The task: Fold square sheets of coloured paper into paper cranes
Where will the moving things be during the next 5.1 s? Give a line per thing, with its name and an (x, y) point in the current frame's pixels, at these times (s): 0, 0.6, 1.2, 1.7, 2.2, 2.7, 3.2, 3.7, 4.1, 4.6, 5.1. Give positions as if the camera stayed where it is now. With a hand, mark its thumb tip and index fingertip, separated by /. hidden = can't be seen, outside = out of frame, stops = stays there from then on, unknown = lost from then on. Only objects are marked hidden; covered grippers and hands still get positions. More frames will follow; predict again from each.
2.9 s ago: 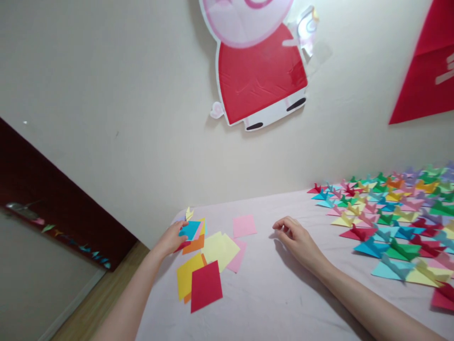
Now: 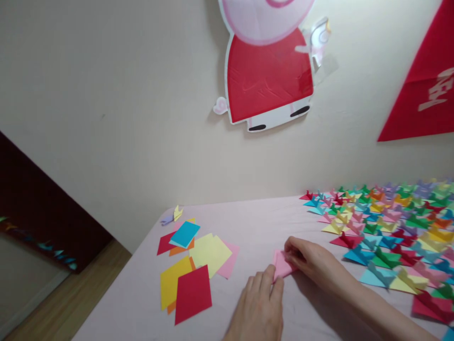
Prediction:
left hand: (272, 303)/(281, 278) (281, 303)/(283, 278) (286, 297)/(286, 274) (289, 296)/(286, 273) (292, 294)/(288, 274) (292, 296)/(288, 280) (290, 297)/(284, 282) (265, 307)/(268, 295) (268, 303)/(272, 258) (296, 323)/(285, 270) (287, 309)/(276, 267)
right hand: (290, 256)/(289, 259) (286, 253)/(285, 257) (287, 253)/(284, 257) (286, 258)/(283, 258) (297, 265)/(285, 253) (315, 256)/(297, 245) (296, 266)/(284, 251) (299, 268)/(286, 253) (302, 270)/(286, 261) (289, 254)/(288, 265) (297, 274)/(292, 283)

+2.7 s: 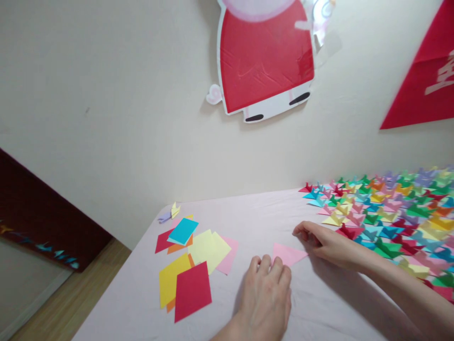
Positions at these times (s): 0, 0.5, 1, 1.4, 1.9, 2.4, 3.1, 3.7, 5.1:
pink paper square: (288, 255) (284, 254) (281, 257) (282, 263) (283, 263) (282, 261) (278, 255) (279, 255) (281, 252)
left hand: (292, 289)/(288, 273) (290, 290)/(284, 276) (265, 301)/(268, 288) (268, 297)/(271, 252) (296, 316)/(284, 264) (288, 302)/(276, 261) (282, 296)/(279, 266) (285, 294)/(280, 263) (285, 290)/(283, 274)
right hand: (315, 249)/(297, 238) (296, 259)/(284, 244) (299, 261)/(285, 247) (301, 263)/(286, 255) (289, 248)/(288, 259) (297, 268)/(292, 276) (287, 247)/(287, 253) (287, 246)/(286, 252) (289, 259)/(278, 243)

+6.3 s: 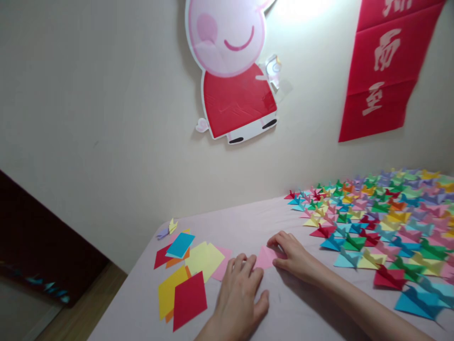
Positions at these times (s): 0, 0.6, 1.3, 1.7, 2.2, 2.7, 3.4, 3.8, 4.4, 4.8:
pink paper square: (266, 258) (266, 262) (265, 267) (270, 269) (271, 260) (274, 277) (268, 265) (269, 267) (268, 273) (272, 275)
left hand: (266, 291)/(264, 277) (245, 297)/(246, 263) (264, 302)/(255, 251) (279, 317)/(266, 264) (286, 320)/(271, 267) (279, 317)/(271, 270) (285, 321)/(274, 274) (287, 321)/(273, 287) (271, 319)/(263, 265) (283, 320)/(270, 269)
right hand: (279, 261)/(270, 249) (279, 267)/(266, 253) (276, 264)/(271, 266) (282, 272)/(282, 275) (276, 252)/(283, 260) (296, 281)/(280, 280) (273, 258)/(268, 255) (275, 263)/(268, 256) (274, 268)/(266, 263) (276, 261)/(275, 271)

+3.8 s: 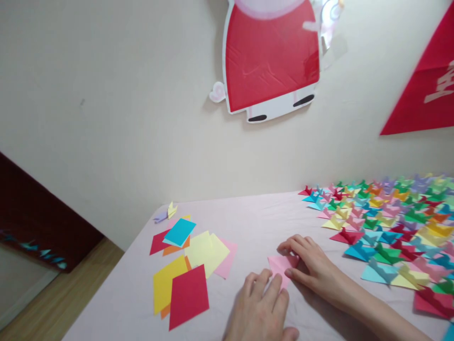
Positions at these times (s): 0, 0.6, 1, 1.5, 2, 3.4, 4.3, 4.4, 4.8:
pink paper square: (280, 268) (281, 277) (287, 279) (278, 263) (273, 262) (274, 254) (272, 262) (272, 266) (276, 259)
pile of coloured paper squares: (188, 264) (188, 264) (188, 264) (188, 264) (188, 264) (194, 268) (176, 249) stops
left hand: (299, 332)/(284, 291) (280, 326)/(276, 266) (296, 332)/(282, 272) (288, 319)/(271, 262) (287, 317)/(274, 275) (214, 293)/(206, 253) (231, 252)/(240, 234) (256, 269)/(260, 239) (262, 268)/(263, 236)
right hand: (289, 266)/(281, 256) (289, 272)/(280, 266) (293, 265)/(292, 277) (290, 269)/(291, 279) (283, 254)/(285, 261) (289, 253)/(282, 251) (290, 262)/(290, 267) (291, 267)/(292, 272) (284, 255)/(288, 263)

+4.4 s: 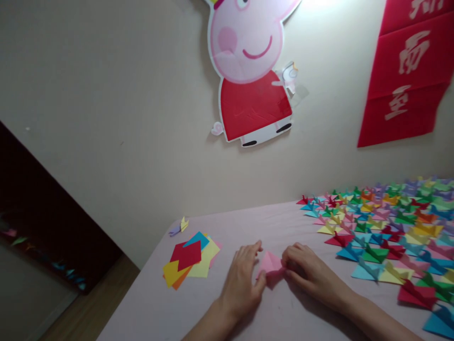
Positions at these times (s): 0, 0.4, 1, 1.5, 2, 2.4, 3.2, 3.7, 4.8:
pink paper square: (271, 267) (275, 262) (273, 261) (287, 271) (279, 268) (278, 271) (275, 271) (276, 273) (279, 278)
left hand: (257, 271)/(260, 243) (264, 270)/(263, 242) (260, 274)/(269, 248) (298, 311)/(290, 277) (271, 293)/(268, 255) (298, 327)/(285, 281) (301, 324)/(282, 281) (300, 323)/(282, 281) (279, 300)/(280, 295)
right hand: (287, 267)/(288, 272) (282, 258)/(286, 266) (287, 260)/(277, 252) (299, 267)/(291, 274) (284, 264)/(293, 273) (283, 264)/(288, 270) (280, 262)/(287, 272) (285, 261)/(277, 258) (281, 261)/(277, 268)

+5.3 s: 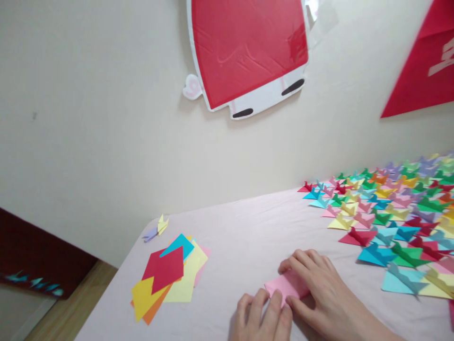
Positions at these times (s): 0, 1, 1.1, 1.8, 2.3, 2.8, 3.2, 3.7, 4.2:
pink paper square: (286, 287) (291, 291) (295, 288) (294, 292) (284, 281) (281, 282) (283, 282) (283, 281) (288, 280)
left hand: (285, 317)/(285, 306) (271, 301)/(271, 270) (272, 287)/(280, 270) (283, 311)/(290, 319) (295, 314)/(296, 294) (291, 307)/(295, 293) (293, 312)/(294, 293) outside/(296, 294) outside/(296, 298)
right hand: (293, 294)/(282, 284) (326, 298)/(288, 261) (328, 303)/(289, 269) (319, 315)/(313, 319) (291, 268)/(295, 278) (288, 266)/(293, 276) (289, 267)/(292, 274) (292, 273)/(285, 270) (297, 284)/(285, 271)

